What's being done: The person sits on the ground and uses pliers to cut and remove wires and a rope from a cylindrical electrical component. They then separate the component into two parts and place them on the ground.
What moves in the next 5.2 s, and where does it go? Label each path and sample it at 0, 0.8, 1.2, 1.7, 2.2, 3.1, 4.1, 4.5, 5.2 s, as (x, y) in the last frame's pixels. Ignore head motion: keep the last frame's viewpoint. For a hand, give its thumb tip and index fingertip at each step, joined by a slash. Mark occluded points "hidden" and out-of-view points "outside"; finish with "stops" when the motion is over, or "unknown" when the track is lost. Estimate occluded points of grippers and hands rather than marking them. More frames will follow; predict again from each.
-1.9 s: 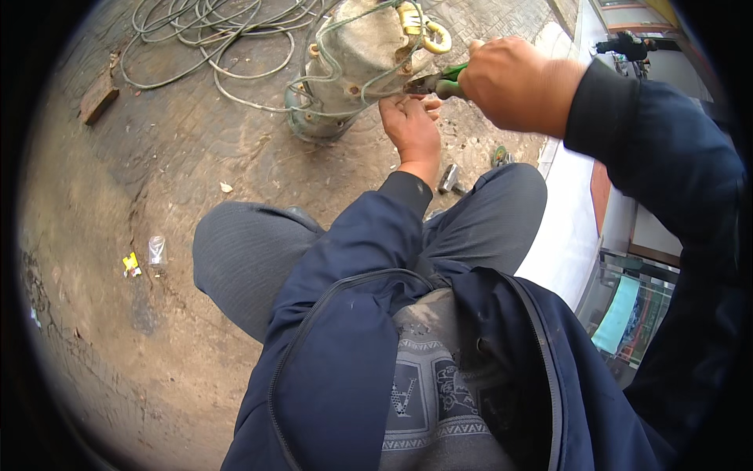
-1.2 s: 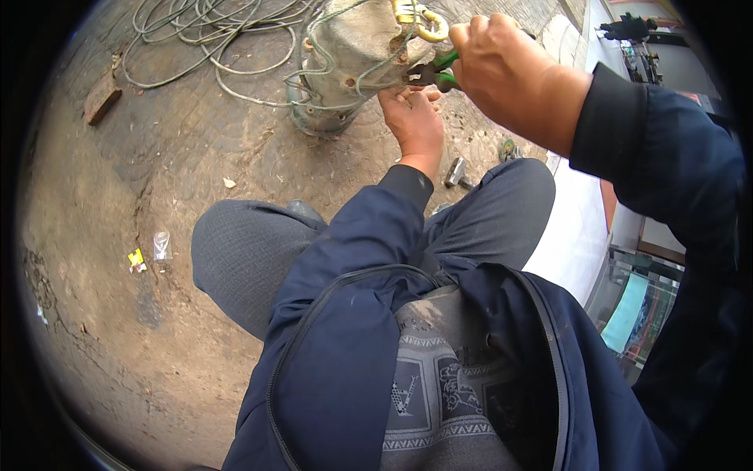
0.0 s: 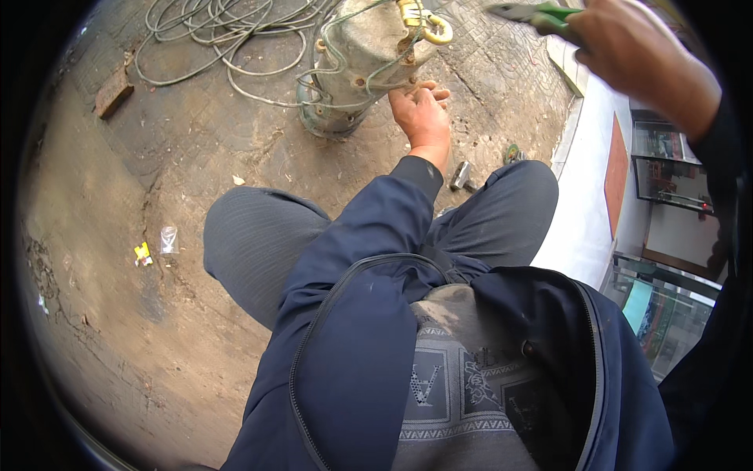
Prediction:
green-handled pliers: (539, 16) (437, 142) (424, 135) (411, 136) (410, 130) stops
left hand: (421, 89)/(413, 81) (444, 112)/(439, 120) (429, 114)/(424, 117) (418, 117)/(410, 125) (421, 113)/(416, 127) (421, 110)/(421, 123) (422, 106)/(424, 118) (422, 106)/(419, 118) (418, 108)/(418, 124)
right hand: (595, 59)/(598, 49) (456, 152)/(435, 163) (449, 134)/(420, 154) (430, 136)/(403, 155) (421, 151)/(418, 177) stops

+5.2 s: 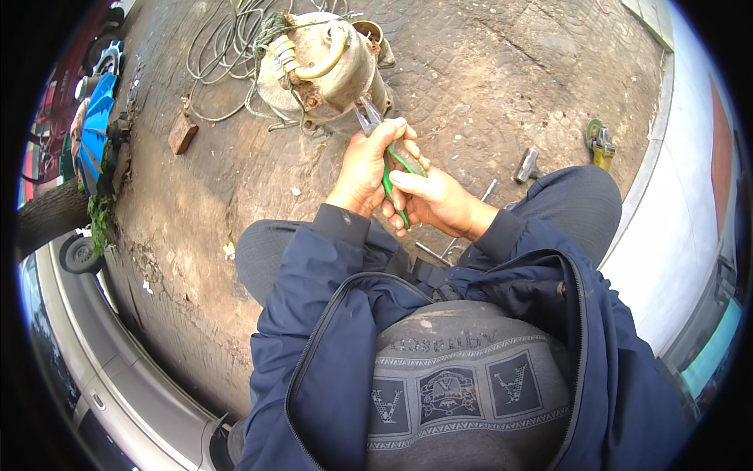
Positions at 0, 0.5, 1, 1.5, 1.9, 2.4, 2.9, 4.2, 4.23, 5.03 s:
green-handled pliers: (386, 151) (424, 133) (436, 140) (432, 159) (424, 189) (423, 172) (428, 184) (424, 224) (424, 224) (438, 199)
left hand: (396, 121)/(408, 136) (425, 105)/(445, 97) (411, 104)/(406, 96) (401, 132)/(360, 96) (417, 141)/(404, 133) (374, 133)/(371, 126) (396, 160)/(387, 160) (494, 141)/(481, 119) (493, 141)/(481, 118) (371, 96)/(376, 63)
right hand: (396, 173)/(399, 201) (420, 166)/(426, 165) (438, 170)/(451, 160) (437, 190)/(454, 186) (433, 211)/(447, 204) (438, 199)/(449, 187) (443, 207)/(453, 195) (447, 237)/(444, 230) (448, 237)/(445, 230) (459, 213)/(460, 207)

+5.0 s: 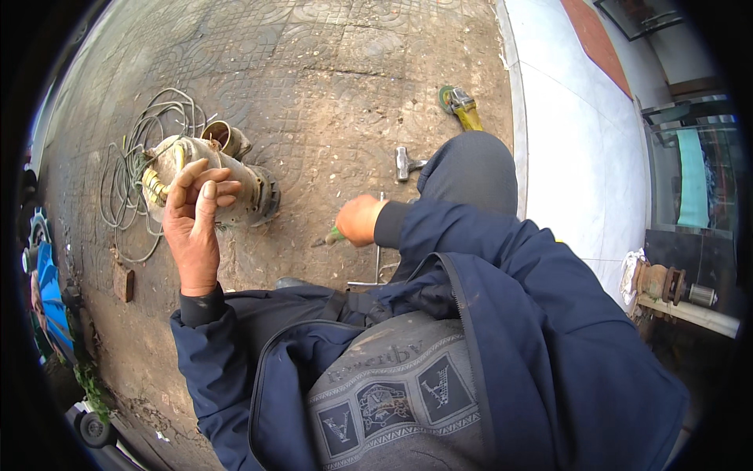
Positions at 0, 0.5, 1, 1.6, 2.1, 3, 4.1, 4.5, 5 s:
green-handled pliers: (334, 235) (358, 129) (353, 159) (349, 161) (353, 164) (356, 160) (361, 160) (382, 180) (375, 220)
cylindrical metal pump: (218, 177) (218, 177) (203, 185) (212, 183) (218, 189) (228, 170) (214, 172) stops
thin green rope: (141, 167) (141, 167) (141, 167) (141, 167) (141, 167) (141, 167) (133, 215) (127, 170) (164, 159)
left hand: (212, 185)/(207, 160) (136, 213)/(134, 193) (170, 177)/(152, 154) (162, 156)/(163, 159) (155, 152)/(162, 171) (204, 135)/(179, 131) (124, 229)/(132, 225) (71, 149)/(74, 153) (164, 154)/(165, 156)
right hand: (357, 237)/(356, 232) (376, 139)/(382, 131) (378, 166)/(381, 151) (371, 169)/(375, 153) (374, 170)/(378, 154) (377, 168)/(378, 152) (383, 167)/(386, 151) (404, 186)/(405, 172) (395, 225)/(397, 213)

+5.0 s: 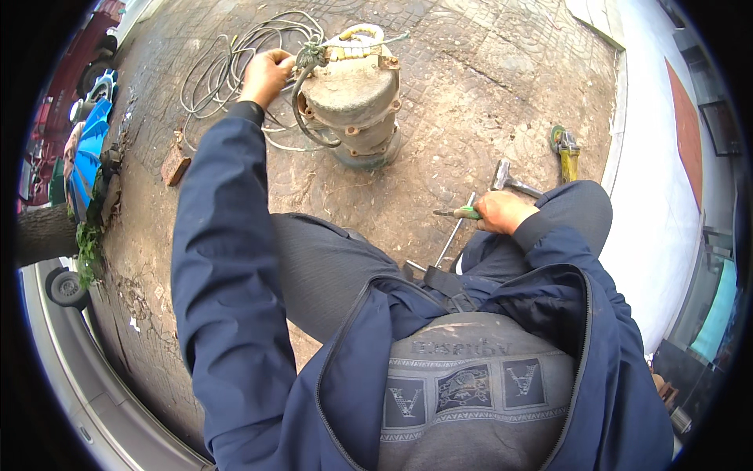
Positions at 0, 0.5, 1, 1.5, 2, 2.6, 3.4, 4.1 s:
green-handled pliers: (464, 213) (447, 202) (446, 164) (428, 152) (425, 157) (408, 152) (413, 147) (430, 145)
left hand: (293, 60)/(291, 62) (253, 90)/(245, 77) (412, 130)/(411, 113) (433, 135)/(443, 147) (435, 146)/(443, 153) (419, 134)/(426, 156) (424, 130)/(435, 145) (439, 121)/(452, 137)
right hand: (479, 225)/(485, 216) (464, 216)/(468, 205) (447, 182)/(450, 176) (446, 177)/(427, 179) (441, 174)/(421, 185) (423, 169)/(401, 178) (431, 165)/(416, 179) (449, 148)/(432, 163)

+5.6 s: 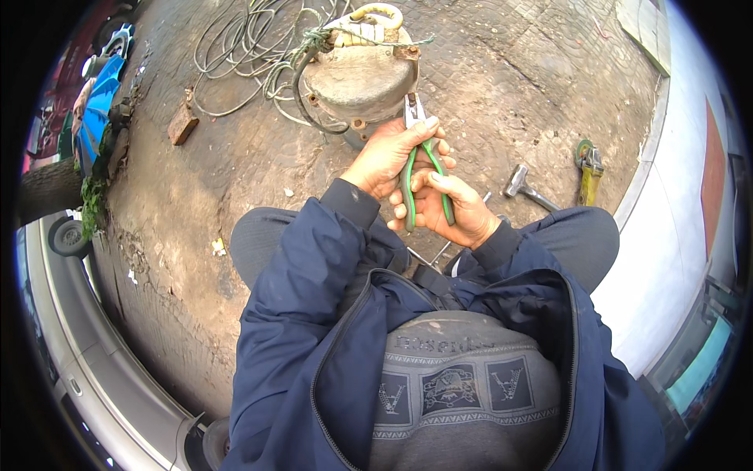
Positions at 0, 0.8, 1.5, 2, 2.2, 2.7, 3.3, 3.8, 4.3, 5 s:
green-handled pliers: (420, 150) (443, 143) (447, 143) (465, 128) (441, 146) (467, 133) (463, 136) (454, 140) (424, 148) (435, 145)
left hand: (431, 119)/(436, 134) (457, 113)/(462, 130) (463, 110)/(467, 130) (473, 100)/(483, 123) (457, 116)/(467, 136) (473, 117)/(483, 136) (467, 118)/(479, 136) (463, 128)/(471, 145) (442, 126)/(447, 145) (449, 123)/(456, 139)
right hand: (436, 167)/(412, 190) (467, 160)/(453, 180) (467, 162)/(459, 182) (494, 138)/(485, 162) (460, 171)/(447, 184) (490, 143)/(482, 162) (486, 143)/(481, 164) (467, 142)/(463, 171) (439, 162)/(420, 185) (447, 155)/(444, 181)

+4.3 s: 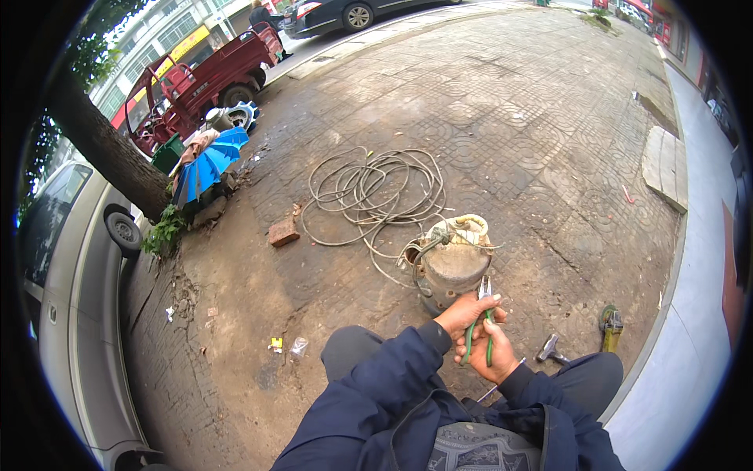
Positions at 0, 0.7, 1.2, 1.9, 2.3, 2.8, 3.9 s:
green-handled pliers: (484, 313) (491, 312) (489, 313) (490, 314) (507, 309) (512, 307) (488, 314)
left hand: (498, 300)/(499, 313) (503, 297)/(505, 309) (504, 301)/(502, 316) (503, 299)/(503, 316) (515, 301)/(520, 315) (515, 296)/(521, 308) (501, 295)/(505, 305)
right hand: (492, 323)/(477, 338) (498, 319)/(493, 336) (499, 326)/(485, 338) (499, 322)/(485, 337) (523, 313)/(511, 329) (524, 310)/(521, 325) (496, 325)/(487, 338)

